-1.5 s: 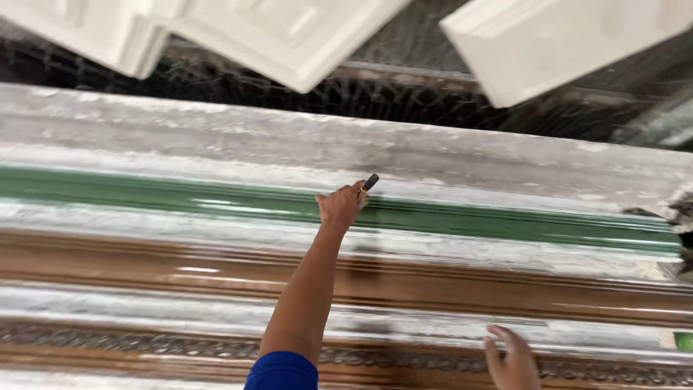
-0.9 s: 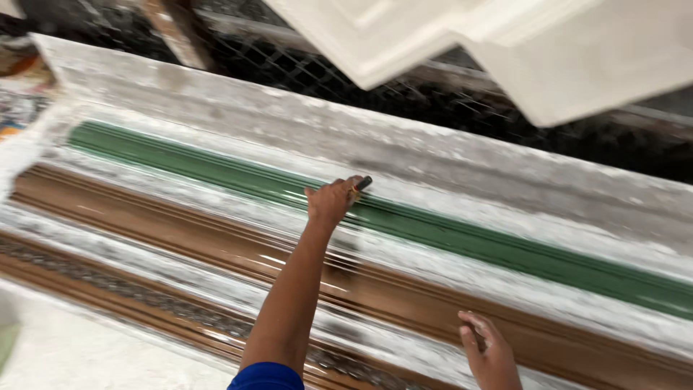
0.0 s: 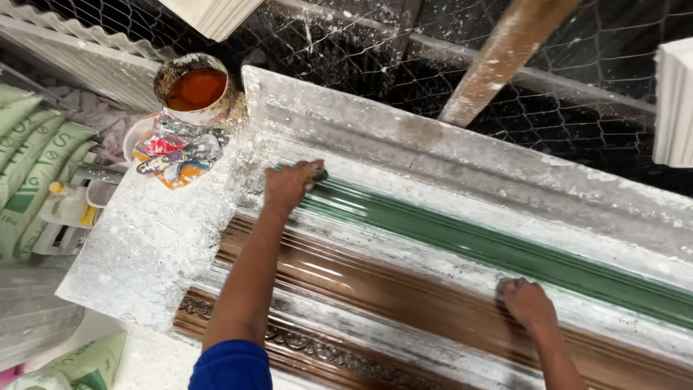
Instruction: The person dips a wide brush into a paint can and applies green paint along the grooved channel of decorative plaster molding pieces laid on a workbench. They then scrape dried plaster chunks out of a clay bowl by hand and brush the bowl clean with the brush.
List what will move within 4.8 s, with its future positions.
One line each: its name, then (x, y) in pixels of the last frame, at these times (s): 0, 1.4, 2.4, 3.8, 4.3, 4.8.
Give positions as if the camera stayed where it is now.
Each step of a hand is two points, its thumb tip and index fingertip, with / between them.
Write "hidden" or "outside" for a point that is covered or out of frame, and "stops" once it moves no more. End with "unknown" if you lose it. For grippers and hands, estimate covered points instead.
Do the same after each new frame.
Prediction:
wide wooden-handled paintbrush: (313, 177) (551, 225) outside outside outside (679, 293)
left hand: (311, 182)/(322, 159) (561, 243)/(542, 227) outside outside outside (684, 298)/(668, 287)
right hand: (506, 277)/(514, 284) outside outside outside outside outside

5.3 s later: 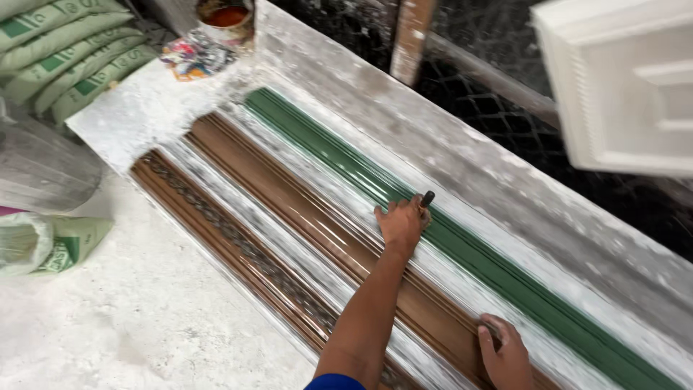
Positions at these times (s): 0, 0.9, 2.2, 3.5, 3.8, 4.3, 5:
wide wooden-handled paintbrush: (423, 207) (243, 93) (176, 70) (224, 4) stops
plaster-coated terracotta-colored bowl: hidden (185, 61) (185, 61) (208, 84) (203, 70) (165, 69) (150, 115)
small black rectangular plastic container: hidden hidden (215, 95) (215, 95) (215, 95) (184, 98) (183, 148)
left hand: (421, 214)/(417, 201) (252, 104)/(246, 108) (186, 78)/(197, 70) (193, 81)/(193, 87) (181, 73)/(185, 79) (98, 86)/(115, 93) (69, 82)/(83, 89)
right hand: (483, 326)/(484, 318) (320, 261)/(334, 258) (226, 207)/(242, 208) (220, 168)/(218, 175) (231, 167)/(236, 172) (193, 90)/(220, 86) (189, 111)/(208, 104)

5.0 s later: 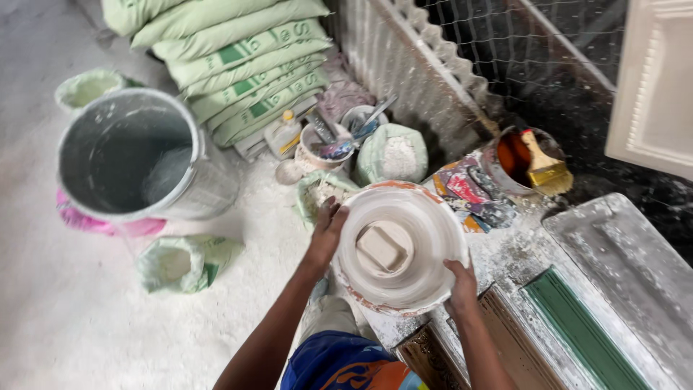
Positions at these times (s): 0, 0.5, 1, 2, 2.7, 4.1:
small black rectangular plastic container: (381, 248) (385, 258) (379, 254) (394, 257) (400, 257) (402, 244)
left hand: (341, 208)/(335, 198) (355, 231)/(354, 215) (347, 225)/(350, 212) (400, 241)/(390, 224) (400, 231)/(399, 222) (399, 204)/(408, 223)
right hand: (448, 262)/(455, 243) (446, 260)/(463, 246) (377, 272)/(398, 231) (419, 251)/(413, 247) (431, 253)/(412, 238) (428, 244)/(427, 245)

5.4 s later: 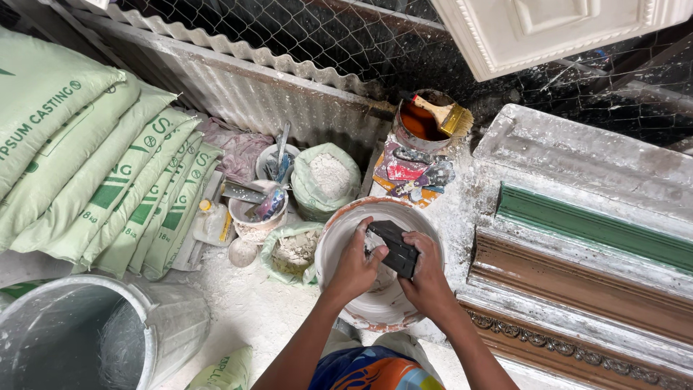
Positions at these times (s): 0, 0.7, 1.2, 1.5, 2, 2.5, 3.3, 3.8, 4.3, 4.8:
small black rectangular plastic container: (392, 248) (390, 244) (403, 238) (397, 241) (394, 248) (400, 238) (403, 243) (459, 207) (441, 229) (441, 229)
left hand: (386, 249)/(372, 217) (381, 245)/(367, 214) (370, 228)/(362, 210) (373, 230)/(374, 222) (370, 221)/(377, 219) (403, 255)/(372, 208) (368, 227)/(370, 220) (357, 240)/(355, 221) (327, 229)/(322, 217) (371, 241)/(350, 219)
right hand: (401, 275)/(407, 239) (393, 274)/(397, 246) (406, 267)/(411, 238) (401, 271)/(414, 237) (423, 231)/(398, 249) (418, 245)/(414, 230) (406, 262)/(419, 235) (466, 219)/(483, 209) (464, 237)/(448, 249) (411, 236)/(424, 219)

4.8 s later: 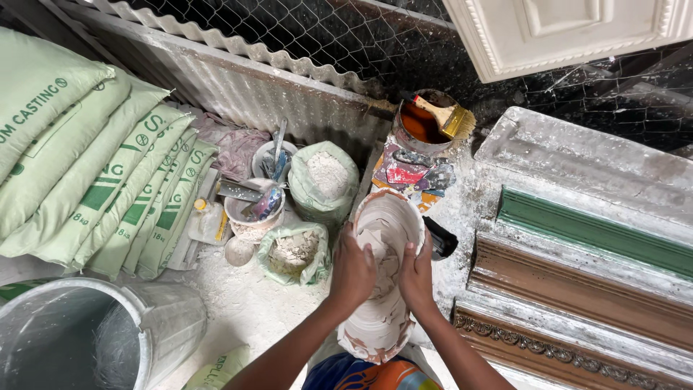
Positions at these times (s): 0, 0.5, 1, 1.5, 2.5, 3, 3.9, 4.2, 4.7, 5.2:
plaster-coated terracotta-colored bowl: (383, 273) (378, 265) (359, 261) (356, 255) (347, 262) (359, 264) (365, 274) (377, 262) (387, 287) (376, 258)
left hand: (369, 247)/(348, 224) (332, 251)/(322, 233) (302, 268)/(288, 247) (271, 258)/(274, 254) (295, 249)/(282, 228) (338, 228)/(327, 215) (315, 229)/(332, 228) (322, 234)/(337, 235) (345, 251)/(365, 252) (337, 239)/(358, 242)
right hand: (410, 242)/(423, 224) (416, 236)/(425, 212) (390, 225)/(401, 190) (406, 241)/(398, 216) (372, 206)/(360, 190) (371, 200)/(360, 184) (401, 293)/(418, 273) (445, 276)/(442, 262) (425, 255)/(425, 241) (455, 273)/(452, 256)

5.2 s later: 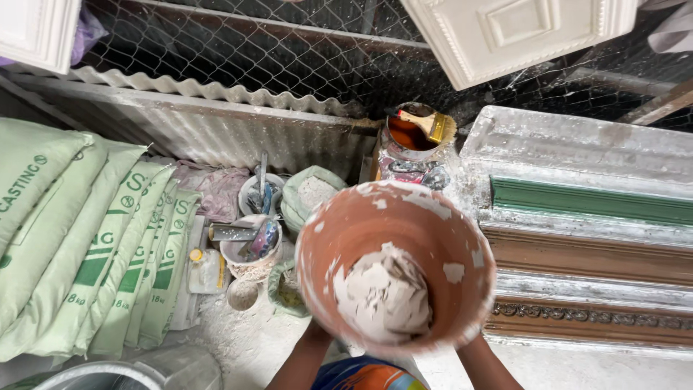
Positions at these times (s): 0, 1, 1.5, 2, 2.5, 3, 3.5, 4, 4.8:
plaster-coated terracotta-colored bowl: (394, 269) (406, 307) (410, 321) (409, 316) (356, 292) (349, 295) (353, 296) (353, 294) (359, 272)
purple-handled metal scraper: (413, 196) (413, 196) (416, 198) (405, 191) (369, 244) (363, 268) (352, 256) (326, 268) (346, 274)
left hand: (352, 259)/(370, 258) (344, 255)/(359, 260) (418, 213)/(417, 194) (397, 215)/(386, 198) (377, 285)/(357, 263) (371, 279)/(356, 265) (366, 275)/(348, 266) (347, 272)/(323, 269) (361, 287)/(340, 275)
right hand: (468, 265)/(459, 250) (459, 293)/(454, 276) (469, 306)/(466, 291) (450, 269)/(445, 249) (377, 247)/(367, 238) (381, 250)/(362, 231) (384, 250)/(363, 231) (380, 242)/(366, 223) (379, 227)/(365, 216)

